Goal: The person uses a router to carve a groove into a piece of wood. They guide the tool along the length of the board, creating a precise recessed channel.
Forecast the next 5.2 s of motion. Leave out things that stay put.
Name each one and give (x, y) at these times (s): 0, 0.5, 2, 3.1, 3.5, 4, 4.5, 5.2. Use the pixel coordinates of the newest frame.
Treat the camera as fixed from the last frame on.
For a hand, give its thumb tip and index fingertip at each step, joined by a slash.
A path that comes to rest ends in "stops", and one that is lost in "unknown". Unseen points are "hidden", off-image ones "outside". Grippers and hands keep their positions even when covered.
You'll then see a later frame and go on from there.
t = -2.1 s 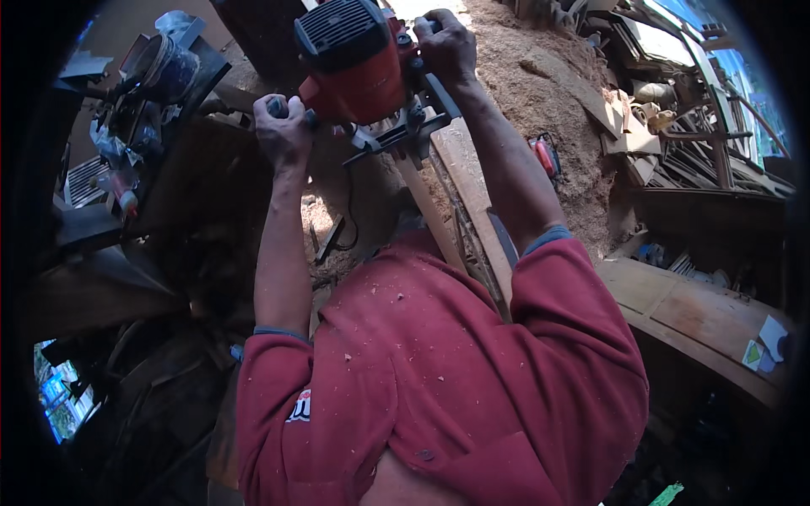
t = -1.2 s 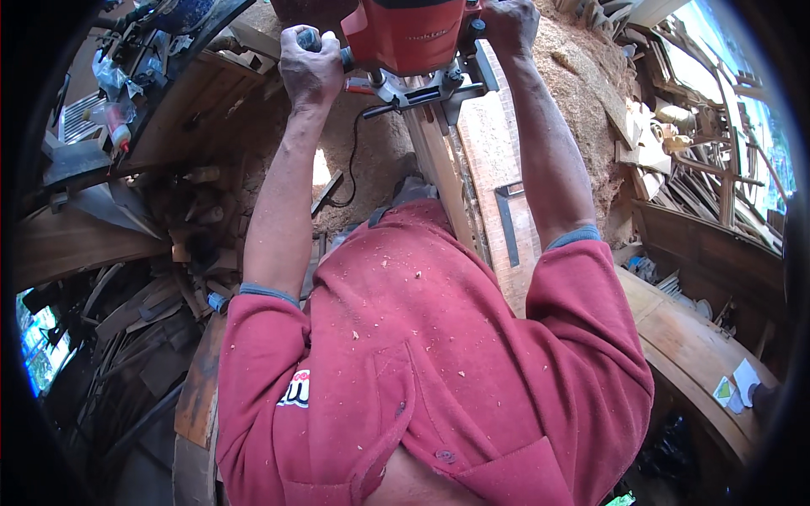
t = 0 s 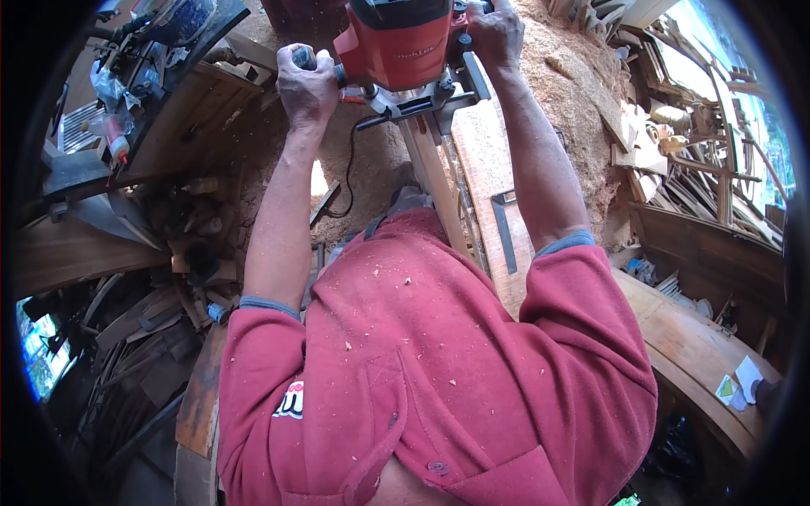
red plunge router: (402, 51) (405, 52) (413, 48) (411, 68) (410, 46) (416, 52) (409, 68) (420, 49)
left hand: (328, 51)/(308, 52) (324, 56)/(306, 57) (327, 50)/(310, 49) (332, 64)/(317, 62) (322, 50)/(305, 50) (329, 55)/(313, 55) (334, 68)/(319, 66) (332, 53)/(314, 51)

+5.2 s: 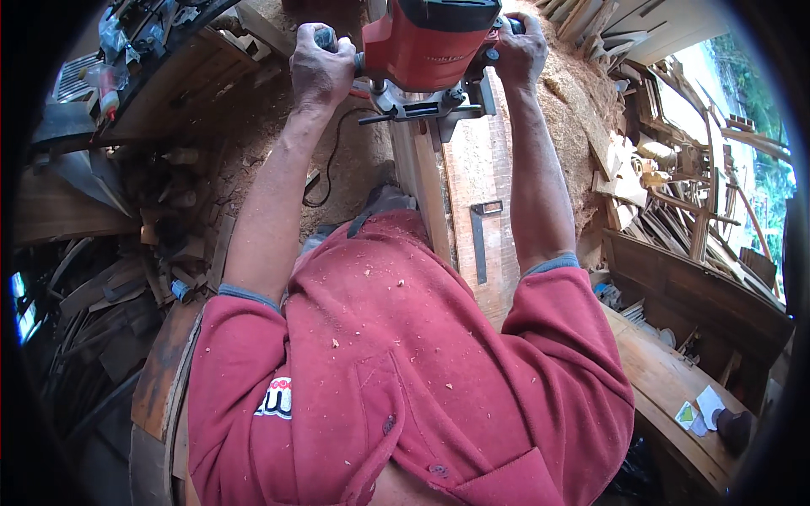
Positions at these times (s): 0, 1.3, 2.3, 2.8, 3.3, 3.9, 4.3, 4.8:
red plunge router: (434, 52) (433, 59) (437, 49) (429, 70) (430, 46) (431, 62) (423, 64) (434, 54)
left hand: (347, 39)/(328, 34) (343, 45)/(326, 41) (343, 36)/(324, 30) (347, 56)/(332, 52) (342, 34)/(323, 30) (346, 47)/(328, 43) (344, 50)/(328, 45) (345, 39)/(326, 36)
right hand: (502, 20)/(507, 17) (495, 25)/(501, 25) (504, 14)/(509, 13) (490, 37)/(495, 35) (500, 14)/(507, 12) (492, 29)/(499, 25) (490, 29)/(496, 28) (501, 17)/(508, 16)

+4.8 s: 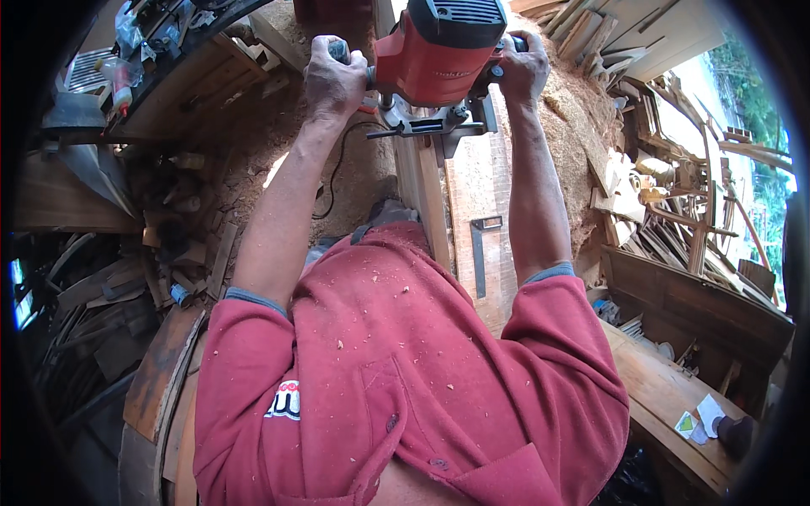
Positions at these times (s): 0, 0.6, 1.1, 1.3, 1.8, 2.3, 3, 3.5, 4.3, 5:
red plunge router: (440, 68) (439, 70) (424, 88) (427, 86) (433, 71) (433, 70) (432, 75) (432, 83) (441, 72) (441, 76)
left hand: (357, 51)/(340, 47) (356, 52)/(339, 45) (355, 71)/(339, 66) (355, 69)/(339, 64) (362, 55)/(336, 41) (348, 54)/(334, 41) (353, 56)/(338, 46) (359, 66)/(343, 55) (356, 54)/(339, 43) (352, 58)/(341, 49)
right hand: (503, 34)/(510, 34) (504, 38)/(509, 35) (489, 53)/(494, 52) (487, 52)/(494, 50) (500, 39)/(507, 34) (506, 37)/(503, 34) (502, 50)/(504, 41) (499, 55)/(501, 48) (508, 41)/(508, 37) (515, 46)/(519, 40)

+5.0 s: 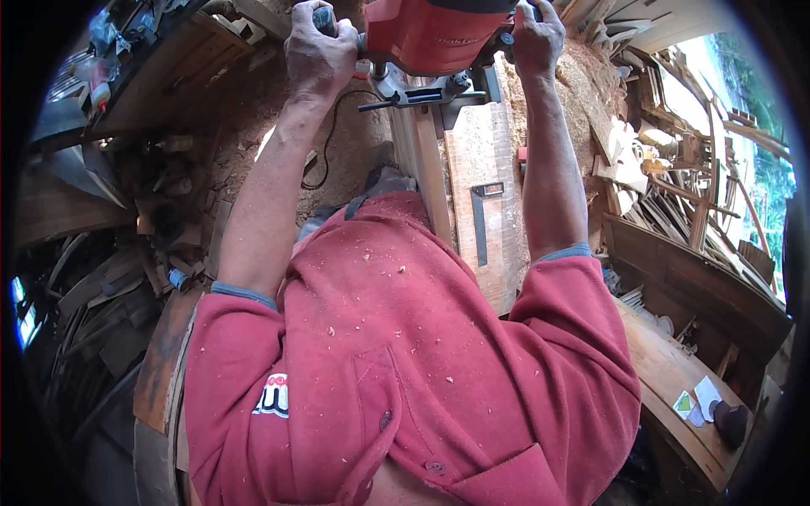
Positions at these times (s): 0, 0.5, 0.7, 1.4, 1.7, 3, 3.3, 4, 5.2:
red plunge router: (439, 35) (436, 34) (439, 40) (436, 39) (434, 36) (422, 42) (434, 40) (439, 47) (449, 65)
right hand: (522, 5)/outside (515, 4)/outside (516, 7)/outside (518, 7)/(516, 2) (510, 14)/(514, 5) outside (500, 9)/(501, 4) outside outside

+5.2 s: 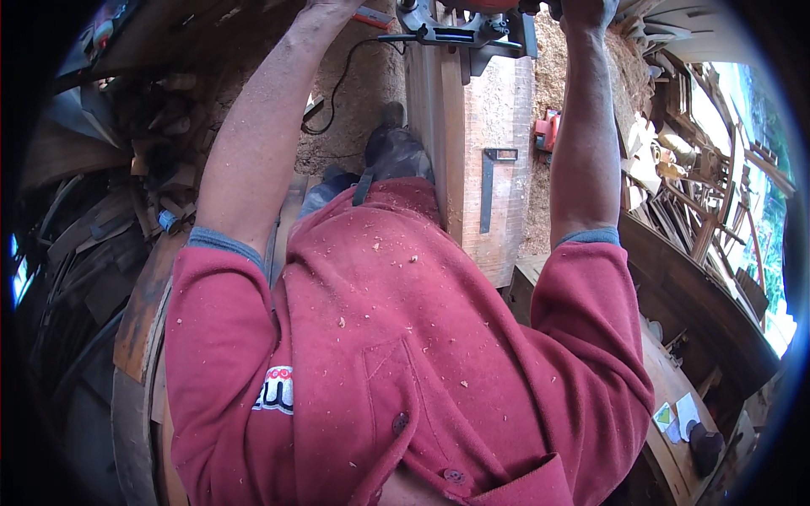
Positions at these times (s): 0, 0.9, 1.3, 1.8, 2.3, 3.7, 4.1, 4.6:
red plunge router: (483, 8) outside outside outside outside outside outside outside

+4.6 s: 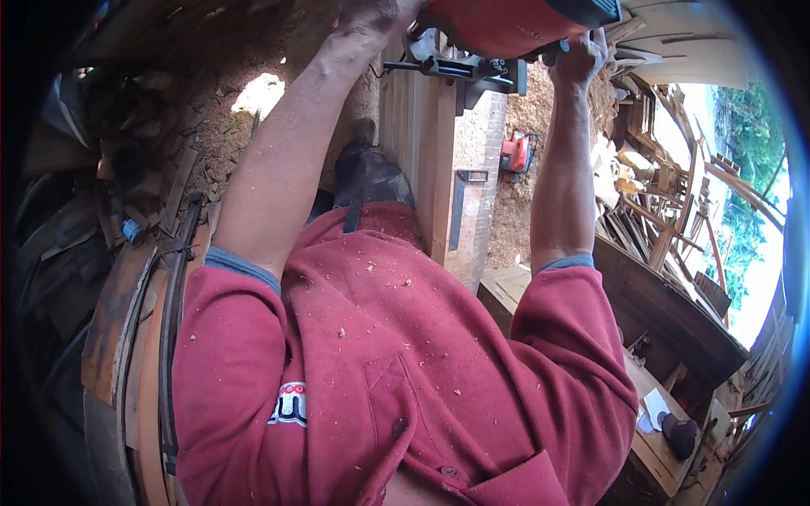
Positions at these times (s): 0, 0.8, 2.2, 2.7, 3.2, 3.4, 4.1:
red plunge router: (510, 25) (518, 14) (509, 13) (487, 20) (499, 15) (497, 20) (488, 12)
right hand: (571, 27)/(572, 14) (560, 25)/(566, 22) (553, 20)/(556, 16) (551, 25)/(552, 21) (555, 24)/(553, 17) (555, 21)/(555, 15) (547, 25)/(550, 15)

